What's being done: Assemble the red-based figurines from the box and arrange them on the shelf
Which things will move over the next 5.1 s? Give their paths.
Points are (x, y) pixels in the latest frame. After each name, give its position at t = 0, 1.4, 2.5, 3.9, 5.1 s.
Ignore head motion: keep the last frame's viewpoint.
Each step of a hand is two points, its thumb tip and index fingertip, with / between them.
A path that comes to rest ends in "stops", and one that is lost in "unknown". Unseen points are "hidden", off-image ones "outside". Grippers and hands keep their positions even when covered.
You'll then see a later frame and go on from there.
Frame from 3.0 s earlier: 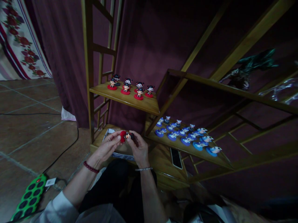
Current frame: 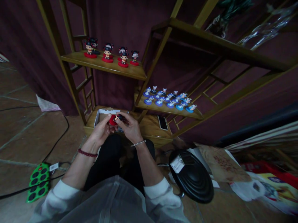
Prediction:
red-based figurine: (116, 120) (117, 120) (113, 117) (111, 111) (112, 111)
left hand: (112, 114)/(117, 118) (114, 115)/(118, 119) (110, 113)/(113, 115) (108, 110)/(110, 110) (107, 110)/(111, 110)
right hand: (118, 120)/(116, 113) (119, 122)/(118, 115) (114, 118)/(112, 111) (112, 112)/(110, 106) (111, 111)/(108, 106)

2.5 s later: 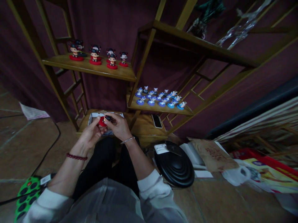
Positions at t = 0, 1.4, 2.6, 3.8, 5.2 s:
red-based figurine: (105, 120) (103, 115) (103, 114) (104, 117) (104, 117)
left hand: (102, 117)/(105, 118) (100, 114)/(102, 113) (98, 113)/(103, 114) (100, 116)/(105, 116) (100, 115)/(106, 116)
right hand: (106, 121)/(104, 115) (103, 115)/(101, 110) (103, 115)/(99, 109) (105, 117)/(100, 114) (104, 117)/(99, 115)

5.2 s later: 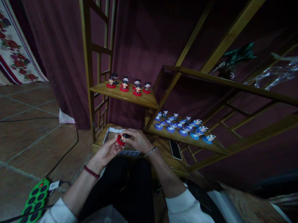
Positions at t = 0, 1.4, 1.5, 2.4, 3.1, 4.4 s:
red-based figurine: (122, 139) (128, 124) (129, 121) (134, 96) (140, 93) (142, 92)
left hand: (119, 136)/(124, 138) (124, 125)/(129, 125) (125, 122)/(130, 123) (126, 98)/(127, 98) (122, 88)/(122, 87) (127, 84)/(123, 82)
right hand: (124, 139)/(119, 136) (124, 132)/(126, 119) (125, 130)/(127, 117) (129, 102)/(132, 97) (136, 97)/(140, 97) (138, 97)/(141, 95)

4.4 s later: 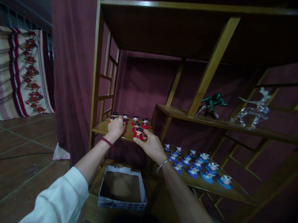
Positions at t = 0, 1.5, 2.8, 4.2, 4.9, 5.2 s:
red-based figurine: (139, 133) (142, 132) (143, 129) stops
left hand: (125, 124)/(122, 121) (136, 126)/(137, 123) (135, 125)/(135, 124) (135, 125)/(135, 124) (128, 124)/(131, 121) (124, 126)/(130, 124)
right hand: (135, 138)/(138, 136) (140, 136)/(142, 130) (141, 132)/(147, 120) (142, 132)/(147, 121) (142, 133)/(139, 123) (135, 136)/(131, 131)

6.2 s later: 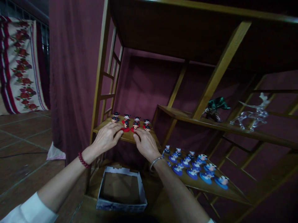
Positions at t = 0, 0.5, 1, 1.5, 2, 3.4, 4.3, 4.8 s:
left hand: (122, 132)/(125, 128) (117, 135)/(121, 129) (121, 135)/(123, 128) (119, 135)/(123, 130) (114, 122)/(113, 111) (112, 125)/(112, 116) (119, 128)/(117, 124) (117, 127)/(116, 125)
right hand: (135, 134)/(133, 131) (129, 133)/(125, 130) (124, 132)/(124, 126) (126, 131)/(123, 125) (126, 131)/(123, 128) (130, 132)/(123, 128) (120, 131)/(121, 128) (122, 131)/(123, 127)

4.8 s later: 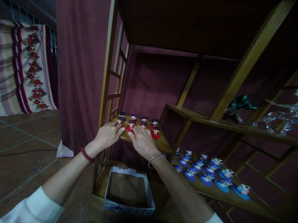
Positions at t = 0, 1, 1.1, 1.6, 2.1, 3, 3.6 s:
left hand: (125, 128)/(124, 126) (132, 136)/(133, 130) (134, 137)/(134, 131) (135, 139)/(136, 133) (143, 144)/(147, 135) (149, 161)/(155, 151) (142, 214)/(143, 202)
right hand: (130, 132)/(130, 128) (136, 137)/(136, 132) (137, 138)/(137, 133) (139, 139)/(139, 133) (147, 146)/(146, 137) (157, 163)/(149, 154) (159, 220)/(152, 212)

